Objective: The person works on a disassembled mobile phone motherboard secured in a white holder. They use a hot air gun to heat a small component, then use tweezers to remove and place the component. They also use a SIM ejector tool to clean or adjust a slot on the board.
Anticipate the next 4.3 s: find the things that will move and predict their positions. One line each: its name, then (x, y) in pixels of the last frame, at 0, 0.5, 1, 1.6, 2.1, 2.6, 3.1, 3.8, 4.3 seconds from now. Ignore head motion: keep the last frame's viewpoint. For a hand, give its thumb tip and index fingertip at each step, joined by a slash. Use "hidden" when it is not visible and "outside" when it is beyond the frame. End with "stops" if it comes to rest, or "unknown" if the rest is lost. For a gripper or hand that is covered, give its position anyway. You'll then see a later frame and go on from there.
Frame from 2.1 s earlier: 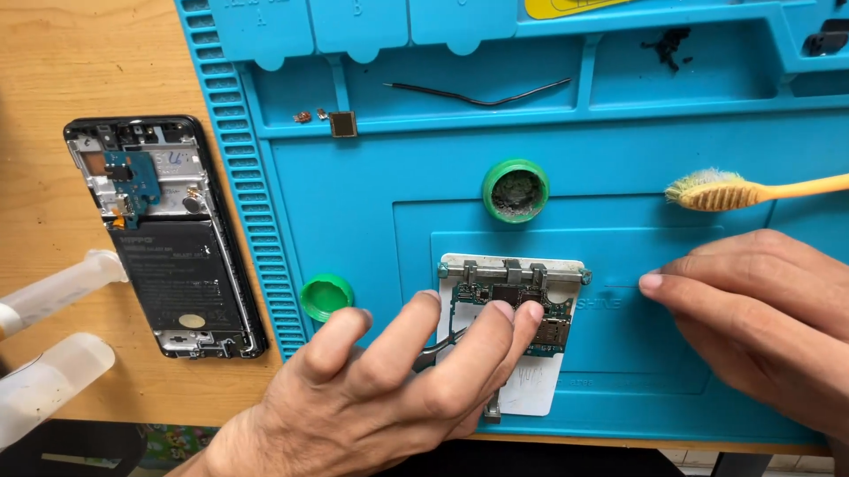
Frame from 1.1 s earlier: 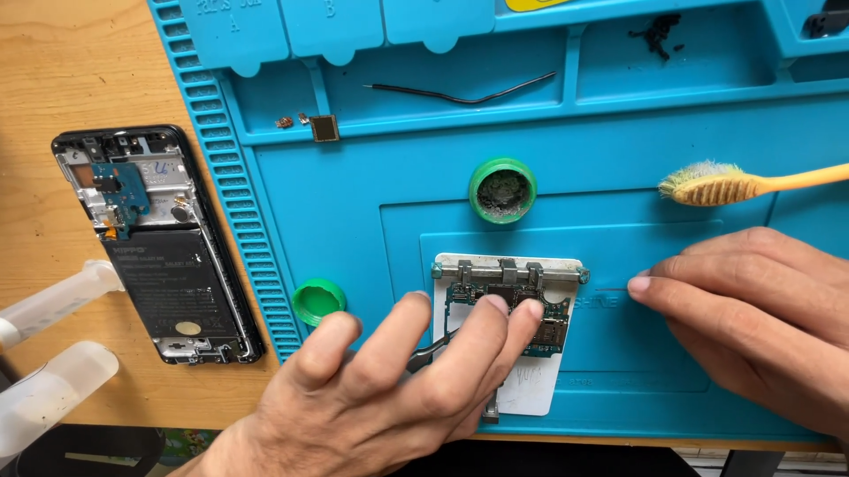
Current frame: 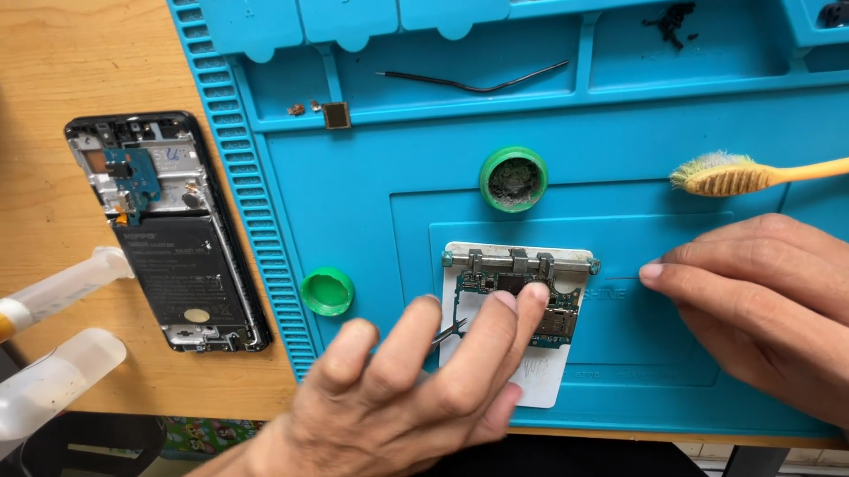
curved metal tweezers: (436, 339) (357, 399) (333, 423) (449, 336) (418, 351) (370, 374) stops
thin metal scalpel blade: (624, 277) (631, 279) (626, 281) (631, 280) (641, 302) (565, 315) (566, 302) (559, 295) (560, 297)
left hand: (511, 406)/(539, 294) (545, 425)/(537, 300) (555, 430)/(547, 304) (519, 420)/(533, 312) (490, 437)/(478, 373) (424, 431)/(395, 407) (421, 423)/(384, 403) (417, 416)/(386, 399) (416, 417)/(389, 395)
right hand: (668, 303)/(642, 265) (674, 291)/(650, 267) (667, 294)/(645, 267) (670, 295)/(651, 268) (691, 319)/(676, 297) (623, 366)/(572, 320) (616, 334)/(576, 305) (628, 350)/(561, 295) (633, 353)/(564, 297)

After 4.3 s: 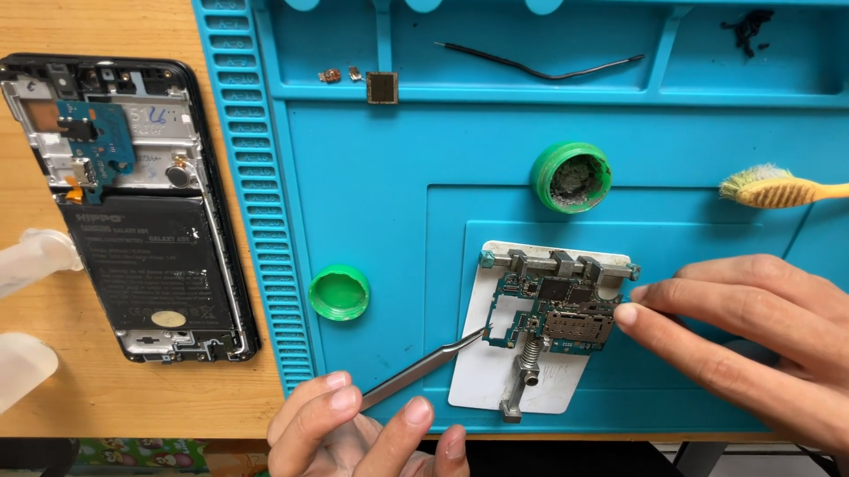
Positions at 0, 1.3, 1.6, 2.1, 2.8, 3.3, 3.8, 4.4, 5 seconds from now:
curved metal tweezers: (402, 380) (368, 410) (357, 424) (462, 347) (350, 432) (445, 364) (355, 429) (363, 422) (371, 417)
thin metal scalpel blade: (614, 305) (671, 305) (673, 303) (678, 300) (683, 297) (685, 300) (687, 291) (689, 291) (688, 284)
left hand: (448, 430)/(421, 407) (595, 408)/(587, 319) (605, 425)/(586, 323) (599, 388)/(608, 307) (607, 396)/(611, 324) (620, 421)/(603, 309) (620, 440)/(604, 322) (624, 428)/(617, 317) (633, 419)/(629, 306)
right hand: (695, 363)/(620, 305) (712, 313)/(705, 299) (713, 314)/(703, 293) (721, 310)/(706, 289) (722, 301)/(717, 289) (729, 305)/(718, 291) (732, 293)/(722, 284) (729, 293)/(727, 282) (731, 283)/(724, 277)

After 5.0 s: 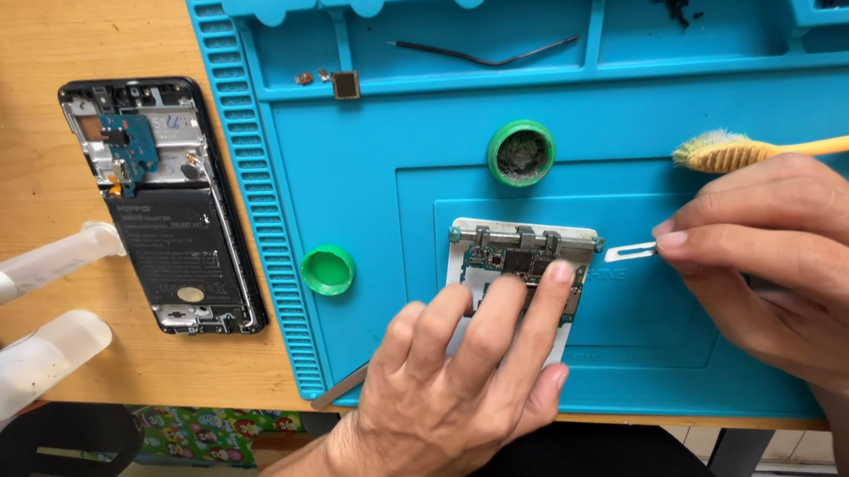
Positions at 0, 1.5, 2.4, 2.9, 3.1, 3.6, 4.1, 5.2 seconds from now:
curved metal tweezers: (349, 383) (432, 326) (375, 349) stops
white holder with clamped phone motherboard: (516, 299) (516, 299) (500, 371) outside outside (642, 436) (606, 349) (605, 343)
thin metal scalpel blade: (631, 252) (632, 260) hidden hidden hidden (632, 346) (627, 327) (623, 328)
left hand: (560, 373)/(561, 270) (522, 386)/(514, 298) (508, 462)/(477, 424) outside outside (571, 427)/(536, 396) (558, 408)/(523, 379) (560, 410)/(521, 378)
right hand: (672, 249)/(662, 242) (673, 262)/(663, 251) (754, 303)/(784, 312) outside outside (651, 343)/(655, 345) (655, 329)/(652, 339) (654, 326)/(650, 339)

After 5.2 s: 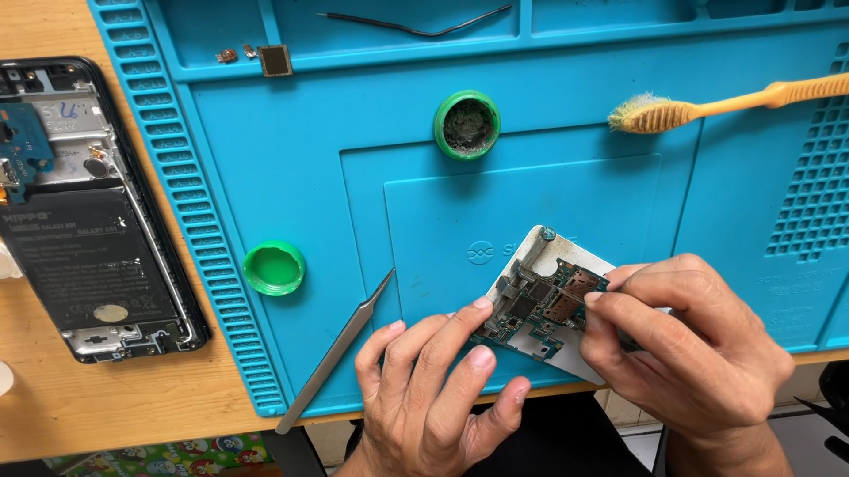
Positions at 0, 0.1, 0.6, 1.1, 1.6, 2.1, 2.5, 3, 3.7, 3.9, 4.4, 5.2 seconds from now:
white holder with clamped phone motherboard: (556, 306) (558, 306) (562, 305) (561, 305) (554, 307) (555, 308) (562, 310) (580, 312) (586, 298) (589, 295) (585, 293) (592, 283)
thin metal scalpel blade: (573, 297) (573, 297) (577, 299) (574, 296) (554, 303) (550, 294) (555, 293) (591, 295) (598, 302) (599, 303) (600, 307) (599, 316)
left hand: (523, 384)/(481, 356) (523, 384)/(481, 356) (523, 383)/(482, 355) (522, 382)/(481, 356) (527, 381)/(500, 330) (539, 376)/(509, 304) (550, 370)/(532, 301) (554, 380)/(537, 308) (540, 375)/(531, 311) (556, 370)/(540, 298) (552, 380)/(536, 314) (562, 364)/(537, 301)
right hand: (600, 291)/(598, 305) (600, 290)/(597, 304) (605, 292)/(602, 308) (597, 292)/(598, 303) (575, 304)/(581, 293) (570, 288)/(577, 282) (572, 285)/(580, 280) (615, 290)/(622, 280) (615, 296)/(622, 284) (618, 298)/(623, 283) (622, 303)/(623, 289) (620, 317)/(621, 295)

